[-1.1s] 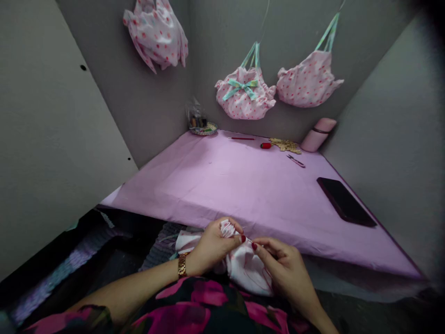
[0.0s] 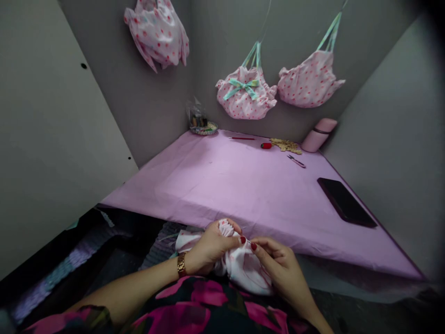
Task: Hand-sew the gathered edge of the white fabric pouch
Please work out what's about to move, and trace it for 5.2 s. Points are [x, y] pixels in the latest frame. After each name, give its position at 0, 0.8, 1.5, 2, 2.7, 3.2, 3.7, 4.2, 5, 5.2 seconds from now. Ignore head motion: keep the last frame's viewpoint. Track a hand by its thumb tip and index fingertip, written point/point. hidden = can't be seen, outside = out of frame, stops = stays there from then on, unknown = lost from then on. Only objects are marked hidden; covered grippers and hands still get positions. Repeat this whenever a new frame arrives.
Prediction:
sewing needle with red thread: [249, 241] [244, 239] [270, 232] [287, 227] [313, 239] [289, 239] [270, 240] [255, 240] [252, 236] [248, 239]
left hand: [246, 240]/[239, 233] [249, 244]/[241, 236] [243, 238]/[241, 231] [243, 234]/[239, 228] [243, 236]/[240, 231] [239, 234]/[237, 228] [242, 235]/[239, 230] [246, 236]/[238, 229] stops

